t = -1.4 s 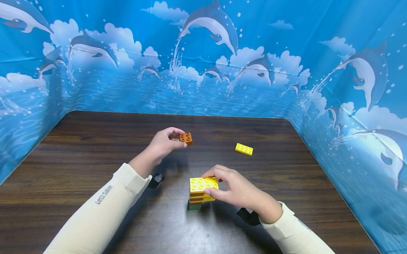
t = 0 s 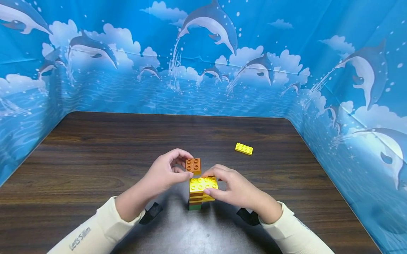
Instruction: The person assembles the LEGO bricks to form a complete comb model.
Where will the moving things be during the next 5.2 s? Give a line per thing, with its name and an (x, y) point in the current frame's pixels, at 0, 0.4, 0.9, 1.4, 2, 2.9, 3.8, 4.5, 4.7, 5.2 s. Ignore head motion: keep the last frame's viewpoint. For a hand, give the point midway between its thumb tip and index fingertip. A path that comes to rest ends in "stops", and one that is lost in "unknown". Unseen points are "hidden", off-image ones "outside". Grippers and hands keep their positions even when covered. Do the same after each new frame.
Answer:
orange-brown square brick: (193, 166) (195, 174) (196, 179) stops
left hand: (188, 167) (190, 175) (191, 180) stops
right hand: (199, 186) (198, 185) (199, 185) (198, 184) (194, 182) (195, 182) (197, 180) (218, 152) (223, 149) (231, 144)

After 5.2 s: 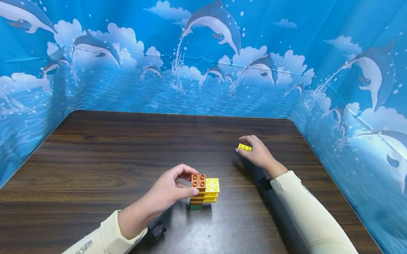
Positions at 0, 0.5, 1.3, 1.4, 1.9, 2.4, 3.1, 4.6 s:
flat yellow 2x4 brick: (245, 149) (246, 149) (245, 150) (245, 149) (245, 146) (239, 140) (226, 150) (205, 177)
right hand: (234, 145) (239, 145) (242, 150) (242, 150) (242, 145) (236, 141) (223, 152) (203, 179)

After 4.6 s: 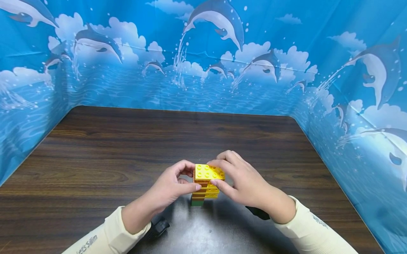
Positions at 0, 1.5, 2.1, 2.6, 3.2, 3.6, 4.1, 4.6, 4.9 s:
left hand: (196, 179) (196, 178) (193, 174) (193, 175) (193, 175) (193, 174) (189, 180) (189, 187) (190, 188)
right hand: (205, 175) (203, 178) (203, 176) (204, 175) (204, 175) (205, 174) (210, 183) (211, 188) (209, 189)

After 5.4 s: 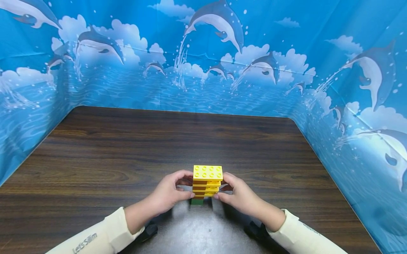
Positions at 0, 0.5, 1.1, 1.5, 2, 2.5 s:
orange-brown square brick: (200, 182) (199, 167) (199, 152) (199, 149) stops
flat yellow 2x4 brick: (208, 173) (206, 158) (205, 145) stops
green, orange and yellow brick comb: (203, 190) (202, 181) (202, 173) (201, 171) stops
left hand: (191, 185) (190, 177) (190, 169) (189, 166) stops
right hand: (208, 188) (207, 179) (208, 170) (208, 166) stops

